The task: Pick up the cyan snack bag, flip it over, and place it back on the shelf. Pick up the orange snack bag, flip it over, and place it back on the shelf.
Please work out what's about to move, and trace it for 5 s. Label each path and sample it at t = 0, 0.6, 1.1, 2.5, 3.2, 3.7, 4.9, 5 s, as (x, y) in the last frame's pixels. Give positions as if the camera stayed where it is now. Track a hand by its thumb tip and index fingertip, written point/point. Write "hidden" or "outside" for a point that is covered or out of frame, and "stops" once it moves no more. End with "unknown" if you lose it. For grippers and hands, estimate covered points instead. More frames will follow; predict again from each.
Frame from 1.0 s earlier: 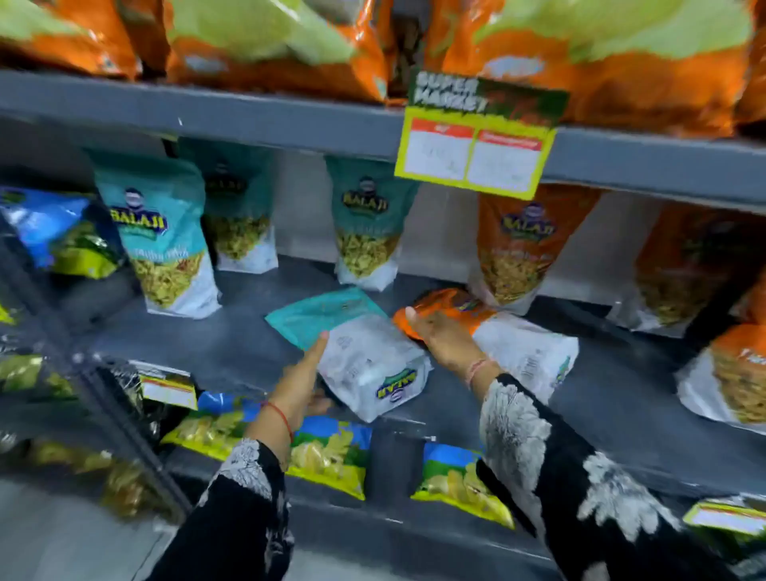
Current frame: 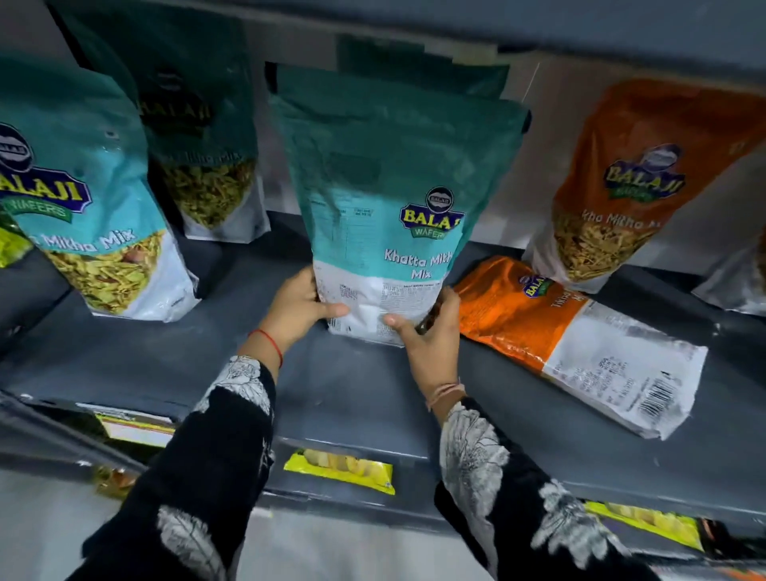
cyan Balaji snack bag: (383, 210) (385, 209) (371, 217) (387, 231) stops
orange Balaji snack bag: (574, 341) (574, 341) (574, 341) (632, 243) (627, 245) (626, 249) (732, 379) (732, 379)
left hand: (346, 316)/(341, 271) (354, 334)/(300, 271) (353, 339)/(323, 287) (574, 341)/(554, 285) (587, 369)/(547, 300) (571, 365)/(539, 302) outside outside
right hand: (385, 316)/(423, 288) (383, 340)/(409, 303) (391, 340)/(413, 296) (627, 341)/(673, 312) (621, 361)/(624, 327) (618, 369)/(622, 332) outside outside

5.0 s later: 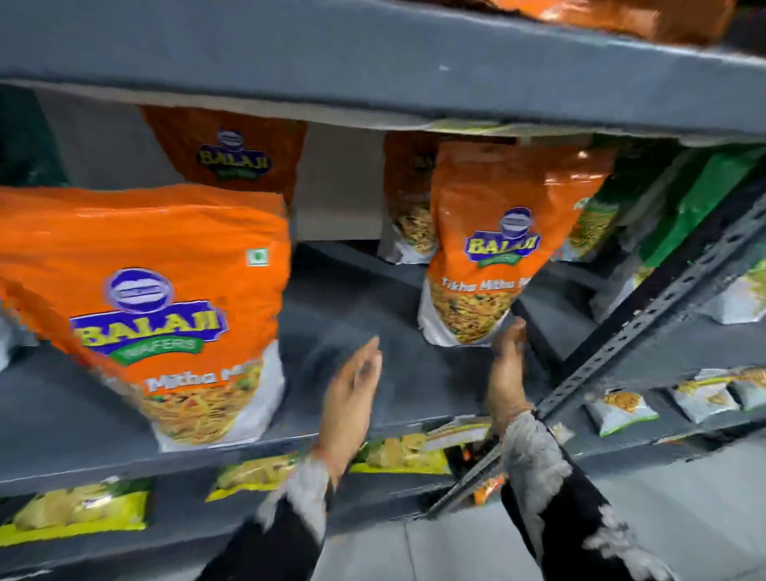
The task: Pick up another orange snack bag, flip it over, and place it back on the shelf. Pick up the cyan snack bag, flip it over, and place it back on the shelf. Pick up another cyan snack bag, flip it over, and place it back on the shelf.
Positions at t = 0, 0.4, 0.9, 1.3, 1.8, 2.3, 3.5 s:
cyan Balaji snack bag: (8, 335) (8, 335) (8, 335) (8, 335) outside outside outside
orange Balaji snack bag: (496, 243) (498, 278) (505, 309) (505, 309) hidden hidden hidden
left hand: (380, 355)/(380, 335) (439, 340)/(446, 338) (432, 391)/(416, 363) (42, 458)/(68, 452) outside outside outside
right hand: (511, 322)/(506, 311) (530, 340)/(501, 327) (533, 412)/(523, 389) outside/(89, 510) outside/(31, 308) outside outside

